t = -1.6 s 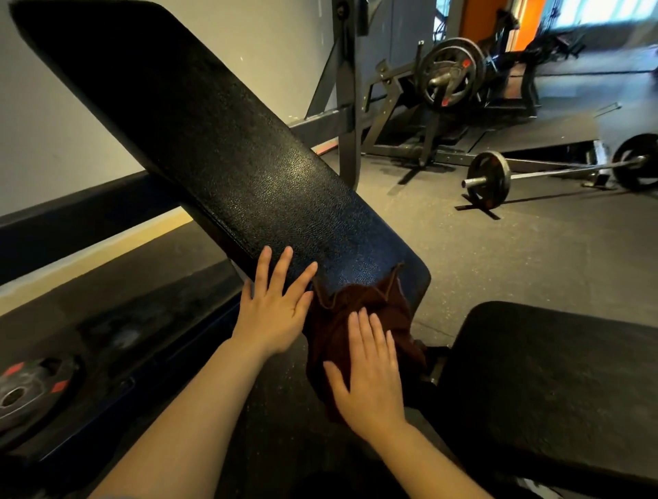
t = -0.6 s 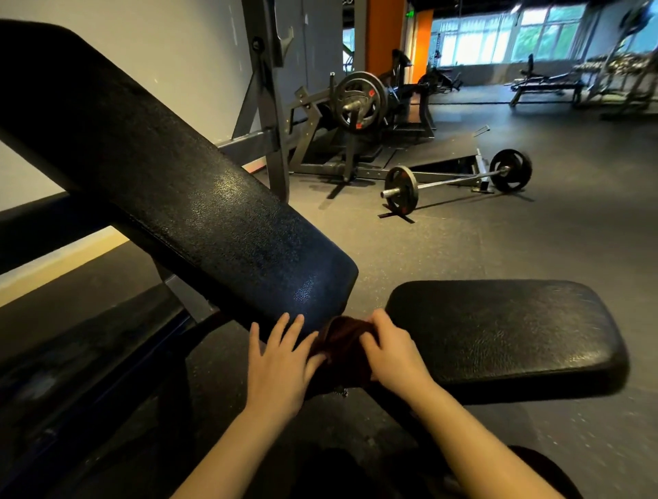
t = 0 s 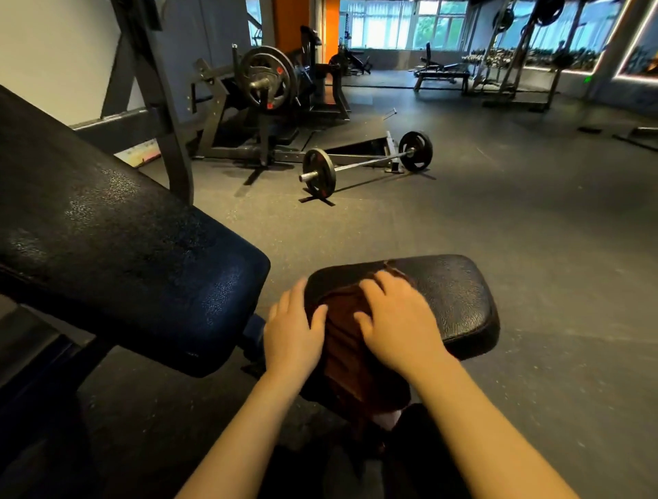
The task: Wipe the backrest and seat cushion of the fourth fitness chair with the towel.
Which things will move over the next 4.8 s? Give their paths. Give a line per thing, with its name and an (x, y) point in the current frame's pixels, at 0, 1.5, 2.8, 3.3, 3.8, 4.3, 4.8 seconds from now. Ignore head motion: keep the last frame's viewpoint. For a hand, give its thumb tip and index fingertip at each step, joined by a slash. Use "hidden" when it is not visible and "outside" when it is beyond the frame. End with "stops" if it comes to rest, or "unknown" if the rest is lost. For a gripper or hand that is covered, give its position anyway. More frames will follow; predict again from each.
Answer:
brown towel: (355, 340) (354, 300) (389, 303) (412, 304) (420, 307) (422, 306) (405, 307)
left hand: (323, 304)/(306, 275) (402, 299)/(406, 264) (445, 291)/(435, 260) (478, 273)/(480, 267) (491, 318)/(493, 287) (512, 308)/(499, 310) (444, 342)/(444, 296)
right hand: (358, 318)/(366, 296) (418, 283)/(425, 293) (474, 272)/(484, 245) (497, 272)/(520, 245) (508, 270)/(515, 242) (555, 262)/(552, 237) (512, 273)/(511, 249)

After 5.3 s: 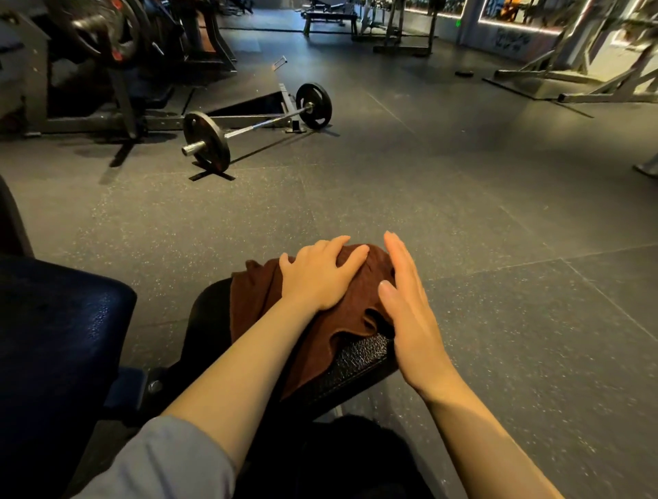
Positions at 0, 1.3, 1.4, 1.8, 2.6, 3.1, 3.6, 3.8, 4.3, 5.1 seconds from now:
brown towel: (311, 307) (273, 394) (246, 397) (263, 394) (236, 413) (247, 330) (221, 417) (221, 411) (218, 405) (227, 414)
left hand: (363, 248)/(349, 234) (315, 413)/(312, 349) (284, 437)/(281, 372) (362, 385)/(332, 330) (264, 412)/(261, 346) (258, 294)/(252, 265) (254, 451)/(237, 387) (260, 442)/(229, 381) (254, 451)/(238, 388) (260, 452)/(252, 384)
right hand: (381, 283)/(385, 234) (340, 320)/(335, 274) (337, 327)/(335, 280) (344, 324)/(335, 277) (305, 356)/(306, 309) (297, 363)/(305, 316) (297, 363)/(302, 322) (296, 360)/(303, 322) (298, 359)/(302, 323) (294, 364)/(300, 328)

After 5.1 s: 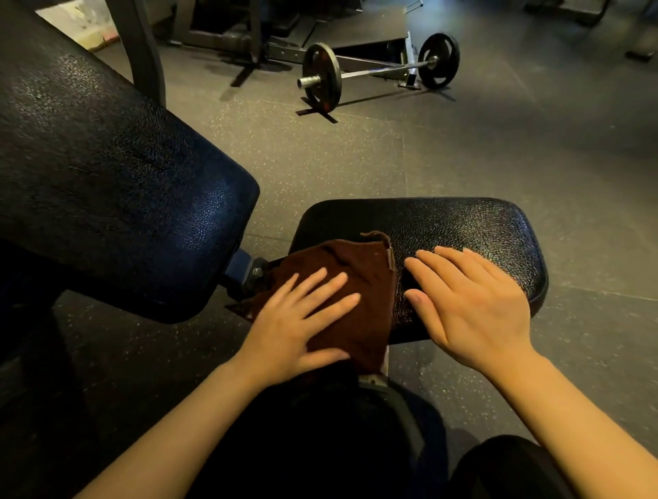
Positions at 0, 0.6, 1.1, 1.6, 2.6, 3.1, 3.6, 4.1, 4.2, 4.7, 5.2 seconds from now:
brown towel: (329, 307) (343, 301) (353, 301) (451, 287) (415, 250) (354, 256) (462, 260) hidden hidden hidden hidden
left hand: (349, 348)/(356, 290) (435, 333)/(433, 276) (167, 256)/(163, 237) (187, 260)/(185, 236) (197, 263)/(189, 243) (195, 268)/(190, 245) (304, 490)/(312, 466) unknown
right hand: (410, 280)/(416, 254) (467, 237)/(437, 224) (271, 354)/(266, 277) (426, 321)/(431, 280) (370, 213)/(383, 187) (275, 266)/(281, 228) (509, 266)/(481, 269) unknown

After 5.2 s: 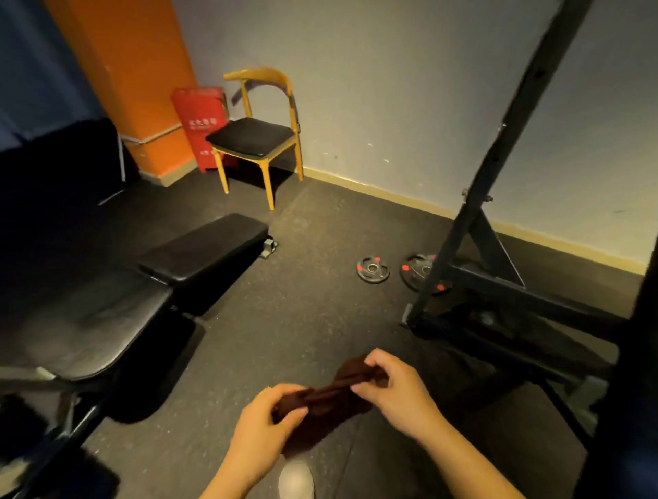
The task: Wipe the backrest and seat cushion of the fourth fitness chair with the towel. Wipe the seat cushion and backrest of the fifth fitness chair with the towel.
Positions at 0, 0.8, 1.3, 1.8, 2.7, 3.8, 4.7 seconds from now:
brown towel: (329, 401) (229, 241) (208, 191) (157, 163) (59, 188) (112, 252) (119, 247)
left hand: (306, 414)/(314, 398) (197, 262)/(200, 256) (182, 207)/(185, 198) (136, 180)/(135, 173) (53, 206)/(51, 196) (106, 257)/(99, 252) (133, 241)/(119, 255)
right hand: (351, 386)/(361, 382) (250, 230)/(256, 219) (222, 179)/(221, 175) (164, 147)/(162, 141) (46, 183)/(49, 179) (100, 253)/(98, 253) (111, 251)/(112, 249)

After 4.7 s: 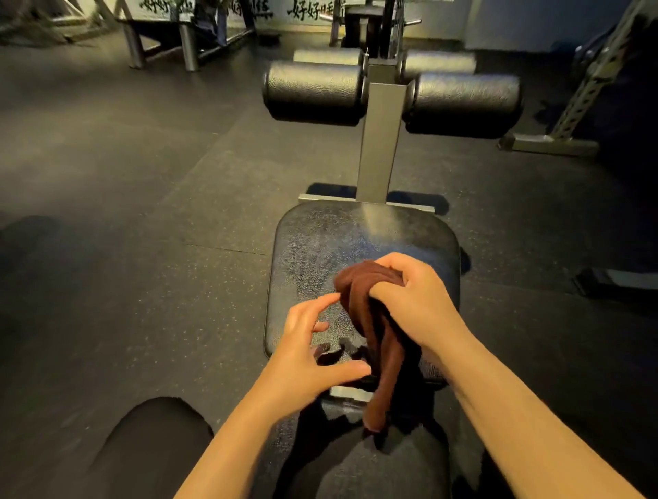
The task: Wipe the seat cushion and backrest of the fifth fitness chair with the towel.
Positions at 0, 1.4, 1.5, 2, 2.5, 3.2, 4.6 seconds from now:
brown towel: (375, 319) (373, 297) (374, 291) (364, 244) (366, 247) (327, 225) (419, 246)
left hand: (371, 371)/(347, 294) (373, 297)/(361, 287) (362, 281)/(351, 270) (349, 226)/(341, 207) (326, 260)/(315, 248) (323, 261)/(306, 249) (396, 263)/(385, 246)
right hand: (368, 287)/(361, 283) (380, 282)/(384, 262) (384, 272)/(385, 255) (367, 226)/(372, 211) (351, 250)/(349, 235) (303, 217)/(298, 204) (405, 231)/(408, 214)

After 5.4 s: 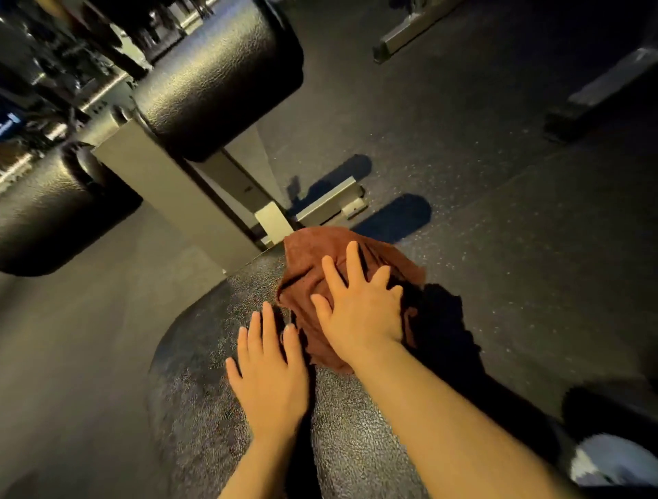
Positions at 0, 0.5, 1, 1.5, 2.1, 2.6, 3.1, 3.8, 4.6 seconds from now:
brown towel: (347, 293) (356, 301) (350, 299) (396, 423) (383, 399) (348, 302) (377, 387) (400, 473) (330, 496)
left hand: (290, 331)/(266, 300) (318, 379)/(294, 334) (311, 372)/(290, 335) outside/(333, 439) (314, 452)/(294, 396) (311, 432)/(302, 389) (295, 443)/(291, 384) outside outside
right hand: (315, 291)/(328, 249) (322, 305)/(337, 260) (321, 306)/(342, 259) (364, 477)/(385, 400) (347, 380)/(370, 324) (322, 279)/(344, 240) (349, 412)/(364, 349) outside/(401, 468) outside

